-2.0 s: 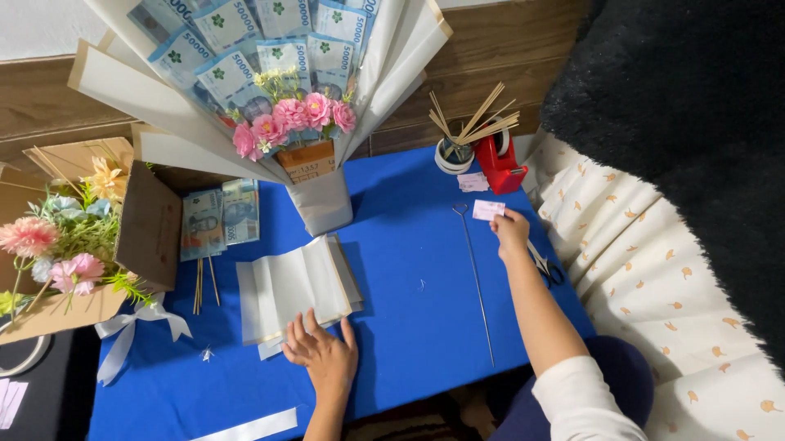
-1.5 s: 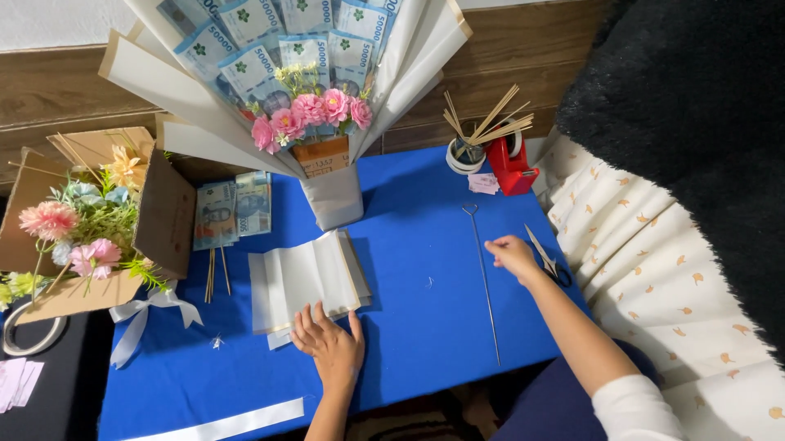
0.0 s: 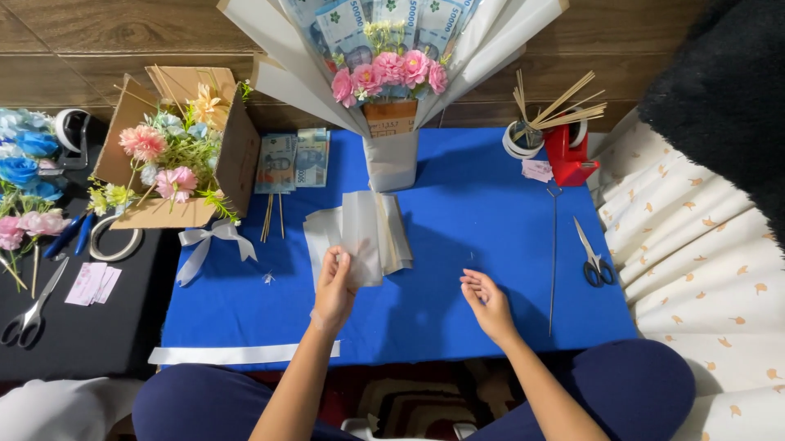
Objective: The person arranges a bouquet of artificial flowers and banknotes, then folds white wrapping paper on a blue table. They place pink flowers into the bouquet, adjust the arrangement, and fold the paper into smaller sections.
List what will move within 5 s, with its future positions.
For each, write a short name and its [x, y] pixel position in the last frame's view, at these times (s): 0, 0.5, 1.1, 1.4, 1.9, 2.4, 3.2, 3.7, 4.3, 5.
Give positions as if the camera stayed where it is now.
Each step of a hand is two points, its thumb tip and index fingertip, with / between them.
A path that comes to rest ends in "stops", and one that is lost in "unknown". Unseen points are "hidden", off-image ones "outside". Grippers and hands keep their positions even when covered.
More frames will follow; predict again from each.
white wrapping paper sheet: [361, 238] [429, 275] [442, 279] [444, 281] [446, 280] [478, 277] [481, 282] [453, 292] stops
left hand: [344, 256]/[346, 255] [395, 286]/[410, 273] [409, 295]/[397, 280] [412, 292]/[402, 281] [420, 303]/[403, 280] [471, 320]/[483, 293] [407, 292]/[455, 291] [418, 299]/[404, 279] [415, 308]/[411, 276] [414, 298]/[416, 282]
right hand: [464, 286]/[464, 272] [463, 292]/[441, 288] [475, 286]/[479, 282] [477, 289]/[482, 282] [477, 289]/[484, 279] [536, 288]/[465, 269] [498, 292]/[482, 280] [472, 289]/[476, 287] [468, 301]/[479, 282] [486, 293]/[489, 287]

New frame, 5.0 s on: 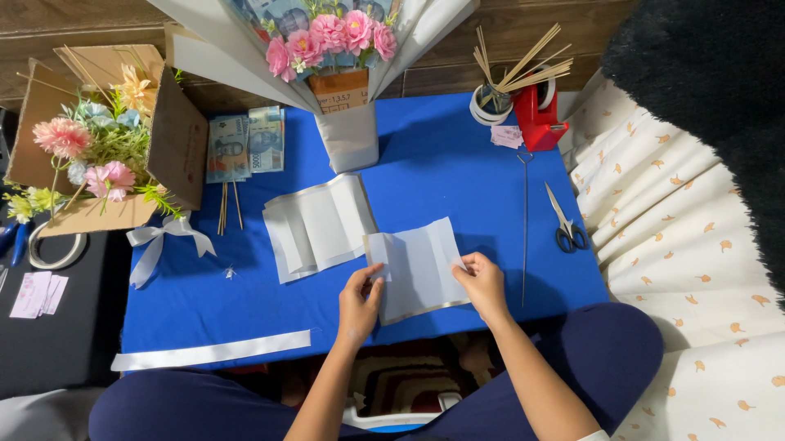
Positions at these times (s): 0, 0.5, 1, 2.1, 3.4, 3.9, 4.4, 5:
left hand: [379, 281]/[381, 265] [407, 280]/[408, 262] [416, 280]/[414, 264] [417, 282]/[412, 263] [416, 285]/[422, 265] [426, 282]/[419, 270] stops
right hand: [454, 270]/[457, 263] [435, 283]/[434, 259] [430, 279]/[425, 259] [430, 280]/[425, 261] [429, 280]/[423, 263] [433, 280]/[426, 264] [433, 279]/[423, 268] [433, 281]/[424, 279]

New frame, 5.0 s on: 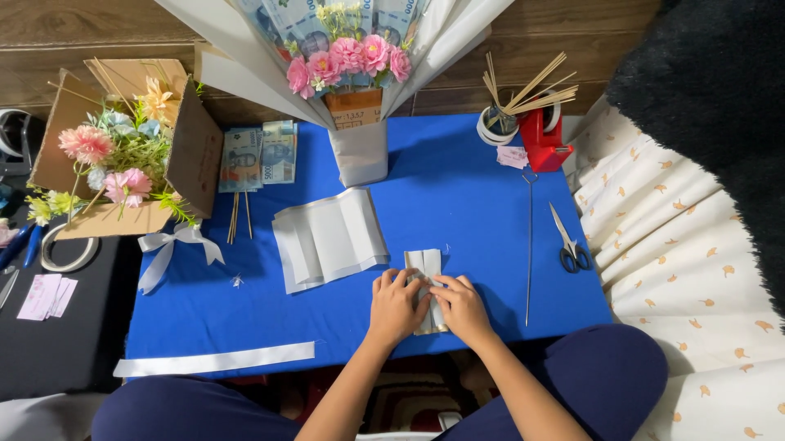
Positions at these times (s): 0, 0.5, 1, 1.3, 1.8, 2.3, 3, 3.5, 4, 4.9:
left hand: [427, 298]/[425, 285] [429, 299]/[427, 281] [429, 301]/[426, 274] stops
right hand: [439, 295]/[430, 293] [443, 297]/[432, 295] [444, 296]/[430, 294] [444, 298]/[426, 290] [521, 228]/[522, 216] [583, 147]/[569, 142] [561, 138]/[560, 140] [563, 151]/[562, 151] [560, 155]/[562, 152] [524, 195]/[526, 193]

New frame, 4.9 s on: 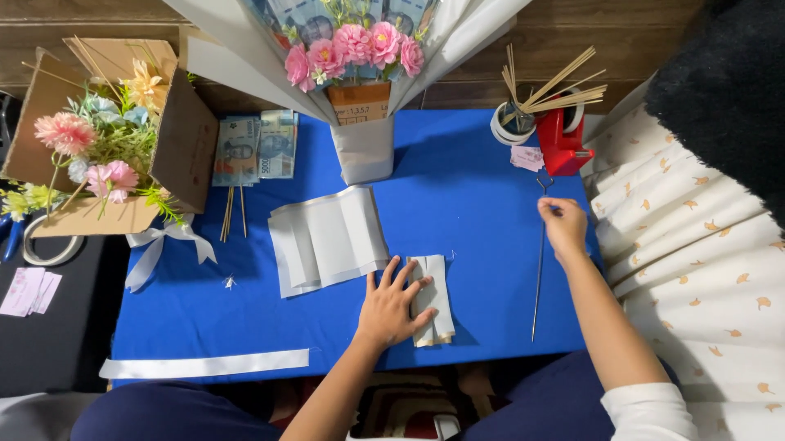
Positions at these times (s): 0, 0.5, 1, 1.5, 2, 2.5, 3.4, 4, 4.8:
right hand: [539, 203]/[542, 200] [455, 299]/[449, 289] [441, 298]/[435, 277] [436, 293]/[431, 272] [438, 310]/[430, 289] [436, 310]/[430, 291] [449, 273]/[448, 259] [435, 282]/[436, 268] [432, 281]/[434, 264]

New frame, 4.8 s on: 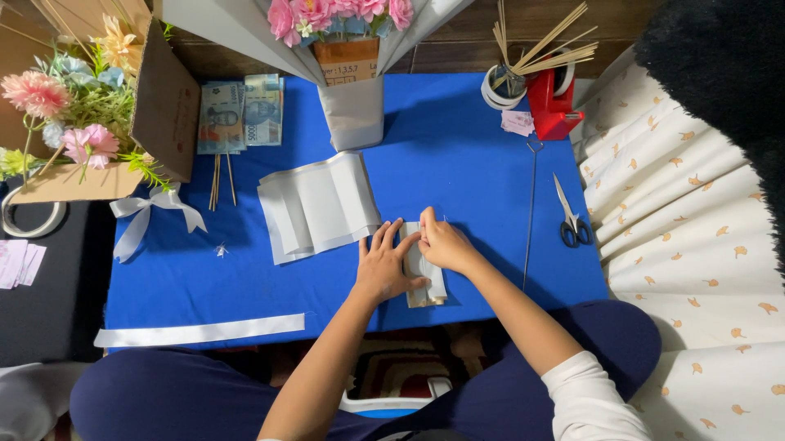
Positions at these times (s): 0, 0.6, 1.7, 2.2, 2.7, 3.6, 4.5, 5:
white wrapping paper sheet: [423, 263] [417, 264] [415, 275] [456, 218] [429, 178] [415, 168] stops
white wrapping paper sheet: [319, 206] [319, 206] [319, 206] [319, 206] [319, 206] [320, 203] [429, 247] [441, 261]
left hand: [427, 284]/[420, 237] [424, 284]/[420, 235] [422, 282]/[408, 234] [316, 256]/[299, 225] [298, 248]/[276, 224] [307, 238]/[263, 219] [455, 316]/[447, 288] [414, 274]/[421, 272]
right hand: [422, 244]/[424, 228] [420, 245]/[446, 221] [418, 237]/[422, 230] [469, 216]/[489, 210] [447, 189]/[463, 195] [499, 242]/[515, 239] [439, 269]/[430, 247] [459, 273]/[448, 249]

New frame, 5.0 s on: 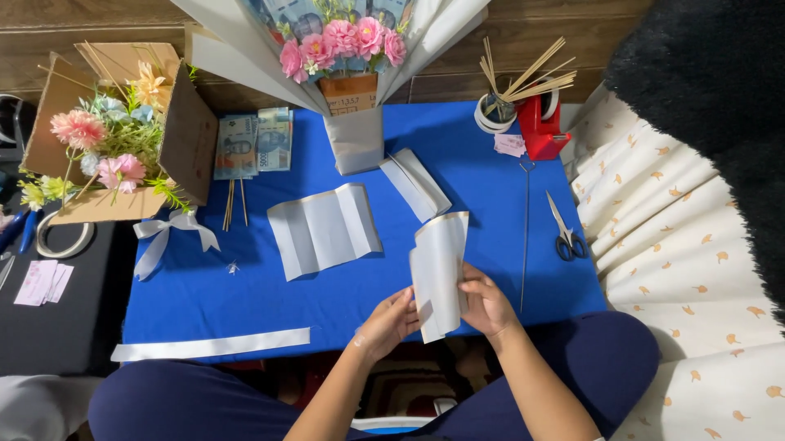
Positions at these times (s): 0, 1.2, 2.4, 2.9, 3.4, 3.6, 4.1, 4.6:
white wrapping paper sheet: [439, 274] [428, 257] [410, 266] [413, 279] stops
left hand: [411, 284]/[421, 285] [417, 288]/[416, 278] [382, 281]/[371, 277] [397, 294]/[381, 264] [409, 295]/[410, 277] [413, 296]/[411, 277] [415, 301]/[412, 276] [419, 302]/[414, 281]
right hand: [455, 283]/[444, 261] [426, 338]/[408, 285] [439, 285]/[447, 259] [434, 292]/[442, 257] [427, 295]/[420, 277] [427, 296]/[422, 276] [426, 295]/[422, 284] [421, 298]/[419, 287]

